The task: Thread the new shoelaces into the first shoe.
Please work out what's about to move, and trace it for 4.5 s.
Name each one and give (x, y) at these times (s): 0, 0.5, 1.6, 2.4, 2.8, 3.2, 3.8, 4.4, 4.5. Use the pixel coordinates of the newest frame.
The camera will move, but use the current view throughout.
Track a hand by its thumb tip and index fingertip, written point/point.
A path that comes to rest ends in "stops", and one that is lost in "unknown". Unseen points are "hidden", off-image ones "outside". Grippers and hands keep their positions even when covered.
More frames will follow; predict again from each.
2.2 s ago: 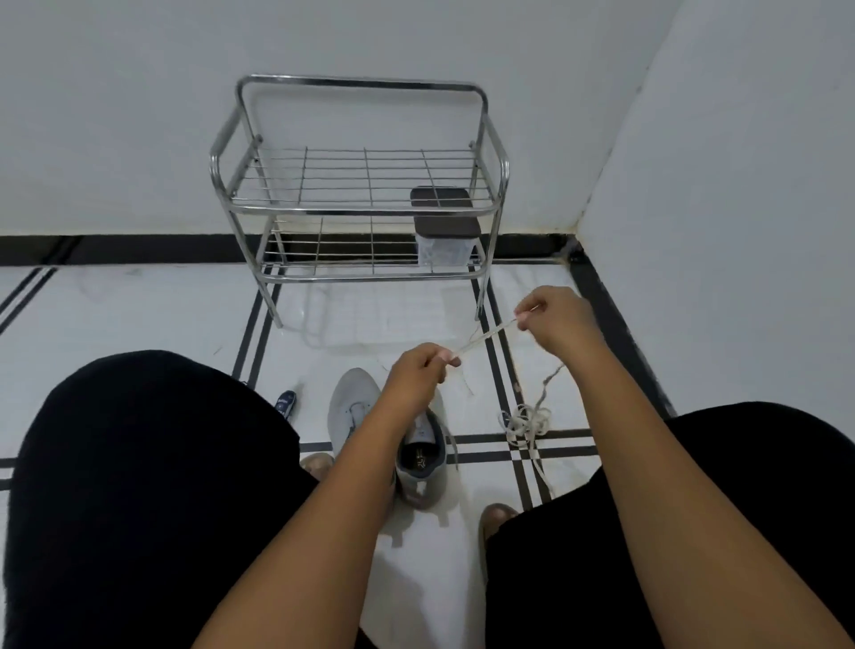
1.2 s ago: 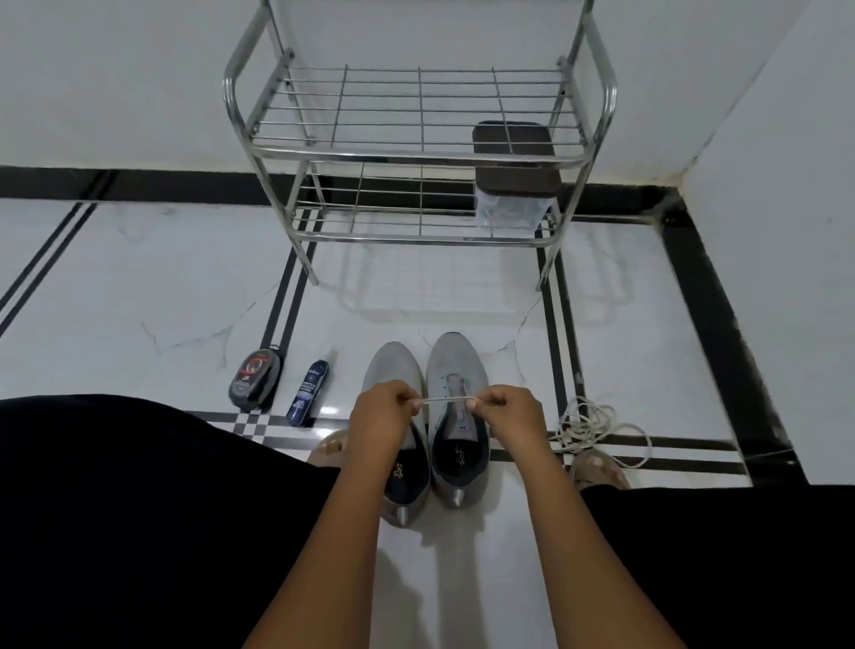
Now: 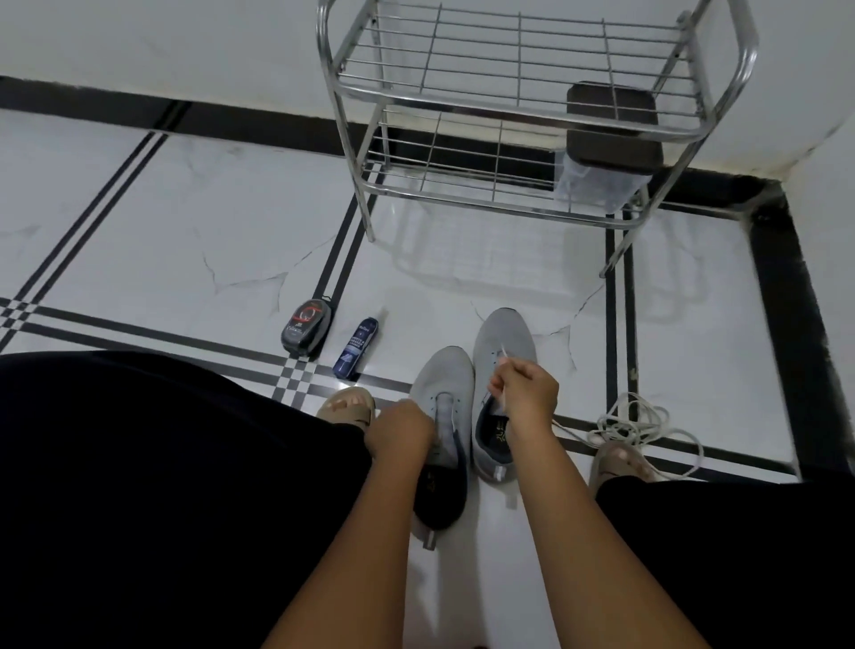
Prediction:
white shoelace: (550, 422) (532, 425) (530, 432) (525, 430) (540, 430) (518, 423) (507, 427) (480, 418) (479, 417)
left hand: (418, 423)/(411, 424) (444, 392)/(429, 407) (430, 401)/(435, 408) (434, 408)/(439, 405) (428, 397)/(432, 400) (419, 408)/(420, 410) (431, 395)/(427, 390) (328, 363)/(340, 358) (340, 338)/(344, 346)
right hand: (501, 363)/(496, 362) (453, 386)/(451, 391) (450, 401)/(447, 407) (455, 407)/(460, 395) (459, 415)/(464, 402) (481, 447)/(490, 450) (484, 454)/(492, 452) stops

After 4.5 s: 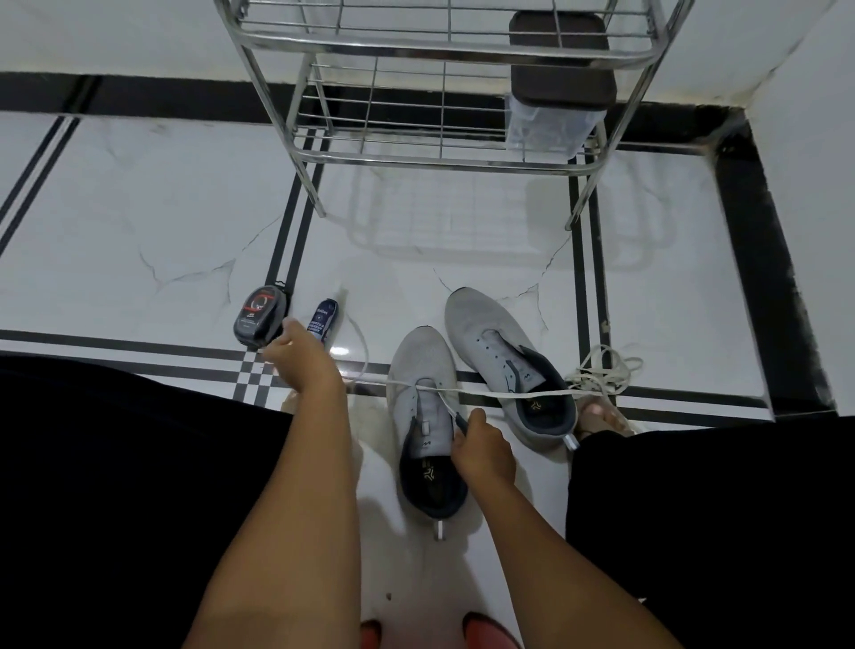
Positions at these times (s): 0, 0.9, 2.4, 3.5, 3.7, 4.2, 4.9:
grey sneaker: (427, 423) (427, 429) (431, 440) stops
white shoelace: (448, 391) (438, 394) (460, 363) (460, 361) (471, 394) (504, 311) (431, 374)
left hand: (290, 326)/(296, 334) (354, 396)/(359, 390) (434, 361)/(439, 350) (370, 351)/(372, 342) (468, 311)/(491, 301) (485, 329)/(495, 337) (401, 345)/(412, 328)
right hand: (461, 428)/(471, 425) (462, 431)/(472, 427) (461, 348)/(465, 363) (532, 298)/(537, 284) (509, 291)/(510, 286) (532, 285)/(530, 282) (458, 358)/(462, 354)

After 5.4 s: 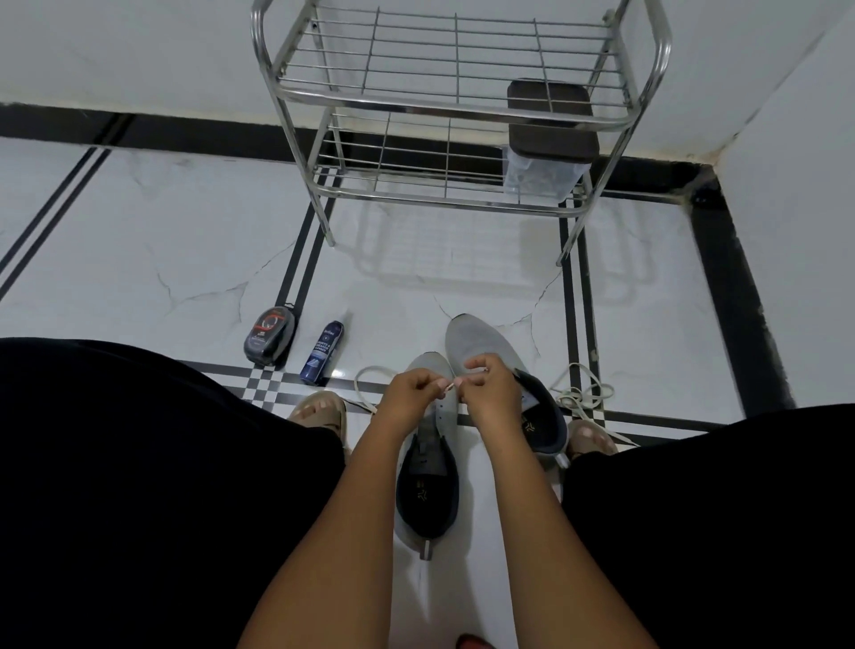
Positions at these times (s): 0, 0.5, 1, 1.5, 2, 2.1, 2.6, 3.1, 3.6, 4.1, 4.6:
white shoelace: (449, 385) (376, 372) (375, 385) (375, 386) (374, 389) (375, 390) (377, 405) (375, 406) (374, 406) (448, 401) (414, 408)
left hand: (444, 381)/(450, 388) (420, 390)/(421, 398) (425, 405)/(423, 406) (432, 405)/(431, 408) (431, 410)/(432, 411) (432, 410)/(435, 409) (428, 414)/(433, 415) (429, 410)/(434, 409) (427, 416)/(424, 403) (407, 430)/(371, 420) (411, 436)/(367, 427)
right hand: (462, 382)/(463, 369) (431, 417)/(440, 430) (453, 428)/(447, 434) (455, 431)/(449, 437) (453, 430)/(439, 429) (453, 430)/(437, 428) (448, 430)/(439, 418) (448, 430)/(436, 422) (445, 407)/(439, 408) (550, 370)/(544, 359) (448, 413)/(445, 420)

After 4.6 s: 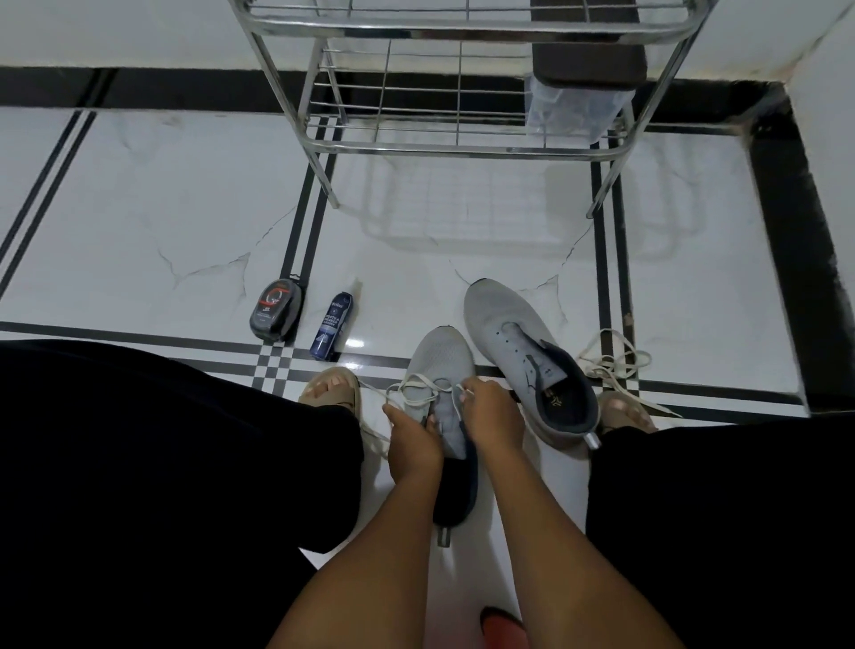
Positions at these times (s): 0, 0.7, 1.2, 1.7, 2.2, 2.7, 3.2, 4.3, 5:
white shoelace: (430, 385) (464, 383) (461, 387) (465, 384) (456, 389) (452, 384) (449, 386) (455, 386) (430, 334)
left hand: (427, 415)/(381, 405) (435, 407)/(398, 388) (432, 407)/(427, 376) (430, 405)/(430, 384) (429, 385)/(427, 387) (409, 394)/(422, 392) (419, 390)/(422, 388) (415, 390)/(408, 396) (427, 216)/(418, 245)
right hand: (466, 391)/(463, 396) (557, 350)/(582, 326) (481, 383)/(484, 384) (491, 378)/(487, 385) (475, 381)/(475, 390) (483, 384)/(479, 396) (472, 383)/(469, 382) (492, 369)/(500, 373) (538, 129)/(526, 127)

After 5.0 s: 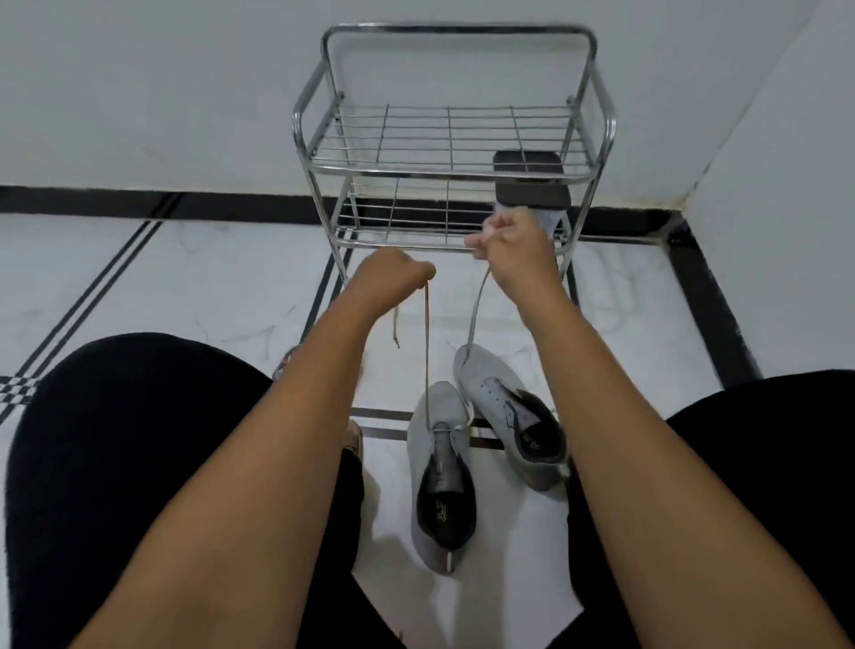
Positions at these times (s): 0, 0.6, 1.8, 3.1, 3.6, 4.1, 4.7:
white shoelace: (427, 351) (417, 293) (468, 245) (451, 259) (438, 331) (447, 427) (429, 427)
left hand: (426, 275)/(420, 291) (439, 125)/(432, 163) (483, 127)/(481, 124) (461, 131)/(458, 140) (409, 199)/(409, 207) (413, 439)/(392, 437) (419, 445)/(427, 444)
right hand: (489, 226)/(482, 225) (487, 109)/(487, 107) (490, 80)/(491, 82) (475, 174)/(470, 164) (483, 239)/(479, 239) (499, 423)/(488, 424) (450, 434)/(445, 437)

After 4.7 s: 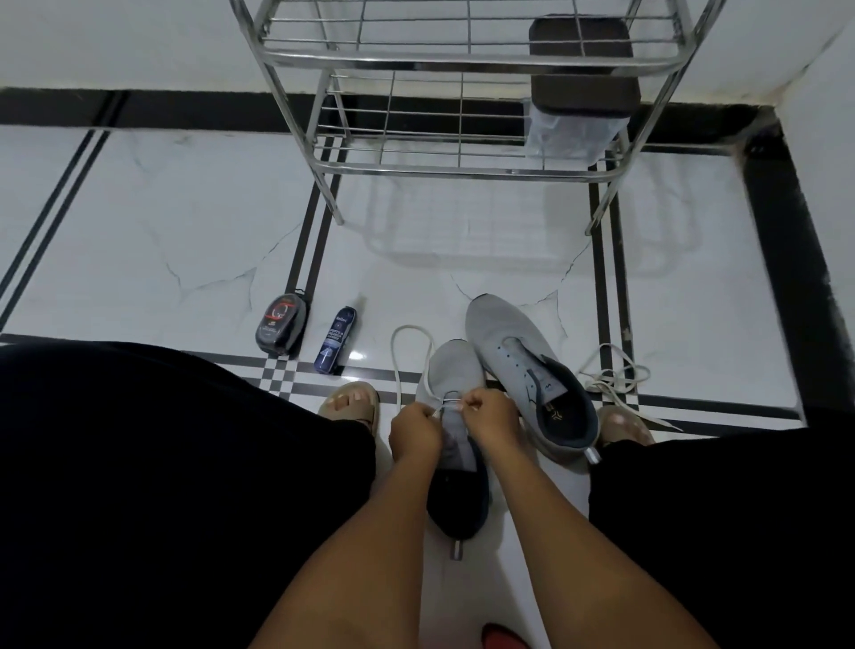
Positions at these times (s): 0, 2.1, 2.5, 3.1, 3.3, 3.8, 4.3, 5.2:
grey sneaker: (456, 442) (455, 444) (458, 463) (462, 457) (461, 454) (458, 451) (457, 454) (456, 480)
white shoelace: (438, 396) (439, 405) (428, 408) (452, 406) (427, 408) (432, 404) (432, 399) (475, 361)
left hand: (427, 418)/(435, 415) (429, 416)/(436, 414) (290, 331)/(294, 327) (422, 403)/(418, 405) (344, 388)/(358, 385) (414, 421)/(412, 419) (432, 387)/(435, 403) (450, 366)/(464, 392)
right hand: (462, 405)/(457, 408) (456, 416)/(460, 399) (483, 450)/(505, 451) (490, 436)/(484, 433) (493, 435)/(486, 433) (490, 434)/(484, 436) (469, 438)/(471, 434) (501, 334)/(500, 335)

